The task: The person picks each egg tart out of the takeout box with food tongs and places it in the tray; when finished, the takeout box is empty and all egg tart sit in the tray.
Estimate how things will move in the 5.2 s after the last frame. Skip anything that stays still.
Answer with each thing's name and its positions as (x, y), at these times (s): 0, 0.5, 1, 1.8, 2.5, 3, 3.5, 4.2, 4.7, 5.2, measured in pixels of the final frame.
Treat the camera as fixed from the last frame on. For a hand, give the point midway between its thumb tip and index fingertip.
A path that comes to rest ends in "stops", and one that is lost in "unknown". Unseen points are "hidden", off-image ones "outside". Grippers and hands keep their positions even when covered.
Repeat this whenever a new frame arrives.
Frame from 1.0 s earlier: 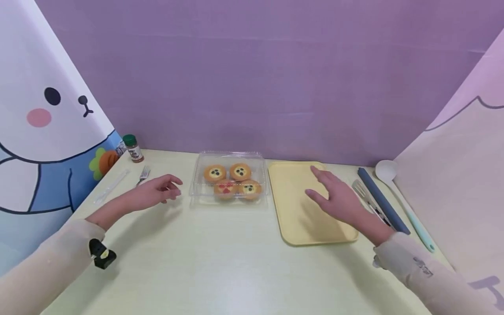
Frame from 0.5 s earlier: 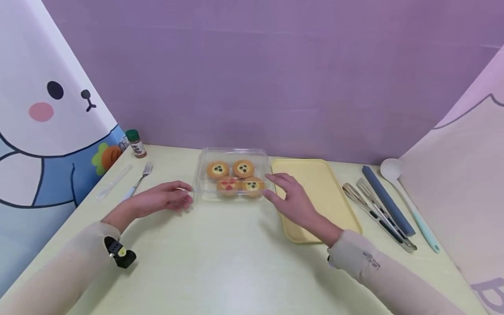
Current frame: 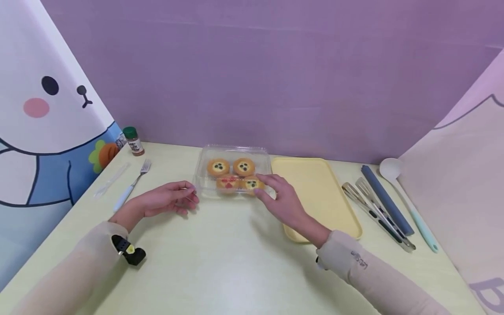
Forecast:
left hand: (193, 193) (194, 192) (197, 196) (198, 195) (201, 193) (202, 194) stops
right hand: (254, 183) (253, 183) (247, 186) (223, 197) (210, 195) (206, 194) (206, 192) (206, 190) (207, 183) (206, 169)

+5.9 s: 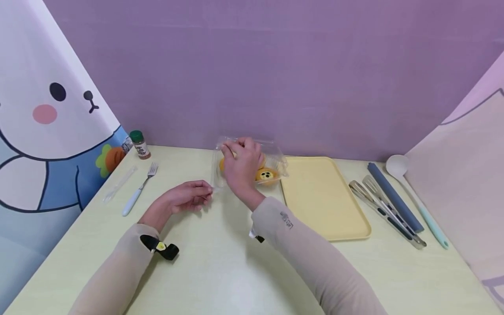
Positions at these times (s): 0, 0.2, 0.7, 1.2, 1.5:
right hand: (219, 144) (215, 135) (214, 123) (213, 117) (219, 104)

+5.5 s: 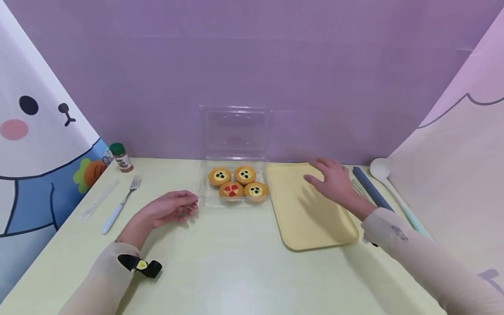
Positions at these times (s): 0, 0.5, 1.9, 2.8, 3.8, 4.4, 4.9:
metal food tongs with blue grips: (365, 200) (365, 200) (368, 208) (371, 207) (332, 177) (282, 177) (259, 175)
right hand: (307, 169) (344, 190) (368, 218) (373, 212) (332, 176) (284, 176) (261, 176)

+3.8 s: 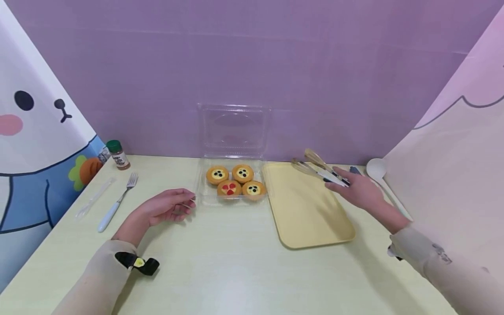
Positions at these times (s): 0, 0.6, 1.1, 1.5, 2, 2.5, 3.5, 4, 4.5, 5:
metal food tongs with blue grips: (331, 176) (282, 175) (259, 173) (251, 173) (247, 172) (244, 171) (242, 170) (240, 170) stops
right hand: (329, 175) (282, 175) (259, 174) (250, 174) (245, 173) (242, 173) (240, 173) stops

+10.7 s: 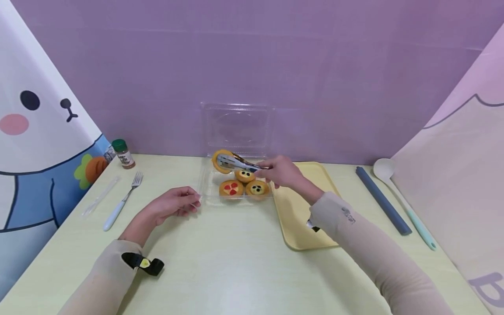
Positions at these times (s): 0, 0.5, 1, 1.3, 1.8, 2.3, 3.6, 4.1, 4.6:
metal food tongs with blue grips: (251, 167) (265, 162) (283, 162) (296, 165) (310, 168) (317, 173) (310, 186) stops
egg tart with dark berries: (224, 161) (237, 153) (255, 152) (269, 151) (283, 154) (291, 161) (285, 176) stops
right hand: (253, 171) (267, 167) (285, 168) (297, 169) (312, 171) (319, 178) (312, 189) stops

